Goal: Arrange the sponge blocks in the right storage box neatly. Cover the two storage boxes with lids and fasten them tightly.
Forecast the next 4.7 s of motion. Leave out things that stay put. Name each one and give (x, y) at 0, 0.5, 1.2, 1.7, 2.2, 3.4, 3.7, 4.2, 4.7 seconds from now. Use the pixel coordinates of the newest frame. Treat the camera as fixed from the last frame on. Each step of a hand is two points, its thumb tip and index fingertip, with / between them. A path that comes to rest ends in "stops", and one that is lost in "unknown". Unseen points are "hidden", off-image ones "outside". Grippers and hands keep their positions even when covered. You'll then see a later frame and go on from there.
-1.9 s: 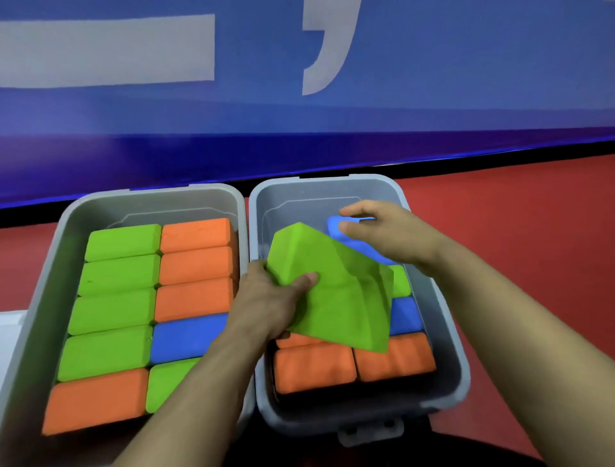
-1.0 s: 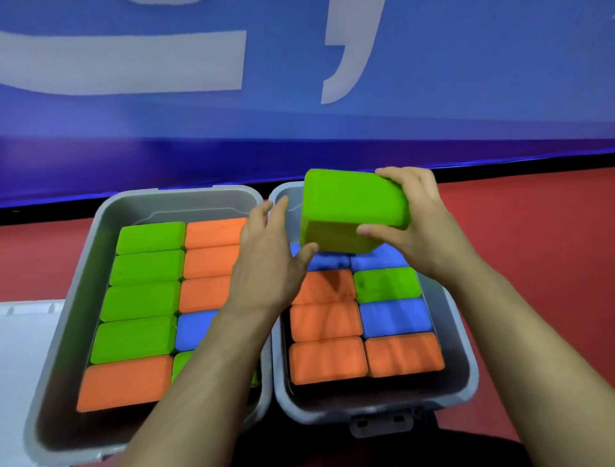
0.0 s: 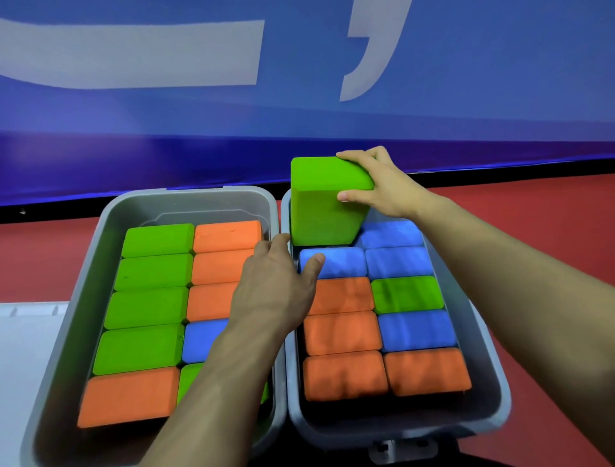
green sponge block: (329, 199) (326, 222) (326, 231) stops
white plastic box lid: (24, 376) (24, 376) (24, 376) (24, 376) (24, 376) outside outside outside outside
left hand: (319, 254)/(287, 234) (322, 253)/(292, 236) (317, 253)/(283, 234) (318, 250)/(285, 231) (267, 268)/(238, 246) outside outside outside outside
right hand: (339, 196)/(339, 155) (334, 231)/(335, 200) (338, 234)/(335, 218) (337, 239)/(338, 219) (279, 271)/(280, 231) outside outside outside outside

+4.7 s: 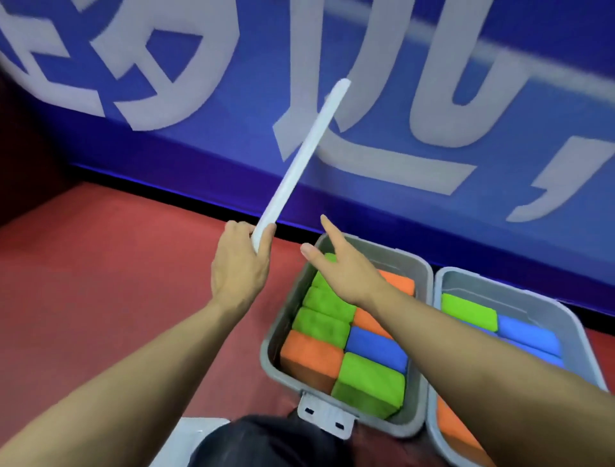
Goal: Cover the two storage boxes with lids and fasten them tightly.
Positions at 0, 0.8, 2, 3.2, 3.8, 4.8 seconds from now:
white plastic box lid: (299, 168) (532, 316) (358, 322) (359, 319) stops
left hand: (268, 225)/(258, 243) (531, 292)/(488, 303) (294, 339)/(266, 336) (303, 346)/(267, 311) (316, 419)/(339, 352) (329, 386)/(332, 352)
right hand: (302, 245)/(321, 213) (612, 309)/outside (406, 359)/(423, 340) (355, 400)/(362, 352) (349, 409)/(359, 355) (348, 401)/(359, 354)

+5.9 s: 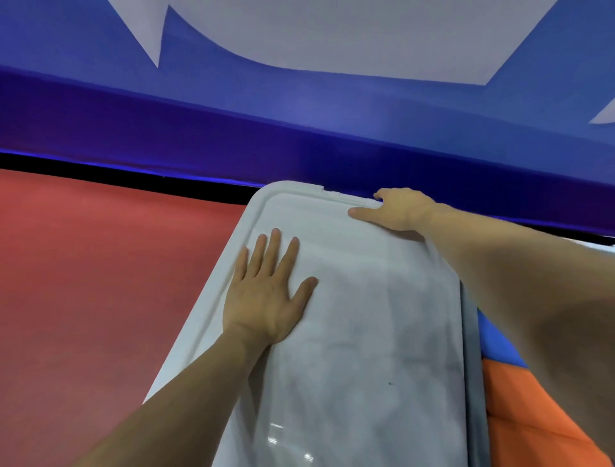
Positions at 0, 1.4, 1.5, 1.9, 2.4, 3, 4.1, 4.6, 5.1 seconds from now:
left hand: (310, 275)/(293, 233) (311, 274)/(293, 235) (311, 276)/(292, 237) (195, 345)/(176, 297) outside outside unknown
right hand: (351, 209)/(379, 197) (358, 205)/(360, 188) (353, 220)/(362, 192) (254, 306)/(259, 257) outside/(93, 441) outside/(94, 437) unknown

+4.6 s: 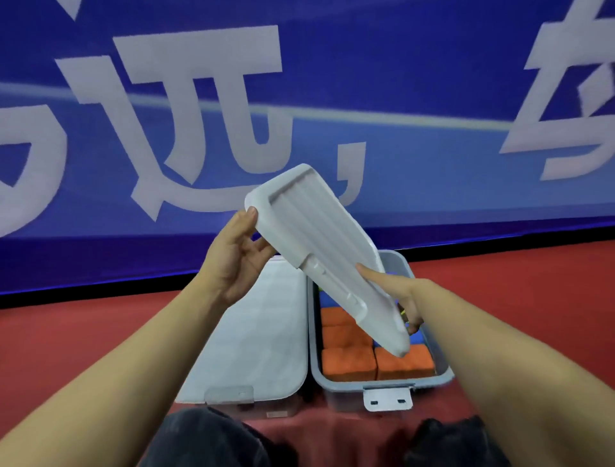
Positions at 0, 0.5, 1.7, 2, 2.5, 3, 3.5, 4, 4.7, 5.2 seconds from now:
white plastic box lid: (329, 258) (376, 304) (375, 315) (373, 317) stops
left hand: (259, 210)/(270, 212) (319, 295)/(309, 294) (339, 367)/(335, 336) (341, 377)/(334, 339) (340, 377)/(335, 339) (341, 378)/(335, 339) (341, 377)/(335, 339) (341, 307)/(328, 289) (331, 279)/(321, 264) (331, 278)/(321, 264)
right hand: (354, 269)/(375, 301) (405, 305)/(443, 291) (384, 385)/(379, 337) (393, 404)/(383, 347) (394, 416)/(381, 358) (391, 385)/(381, 354) (390, 377)/(381, 353) (371, 306)/(374, 290) (343, 252)/(355, 256) (343, 253)/(351, 249)

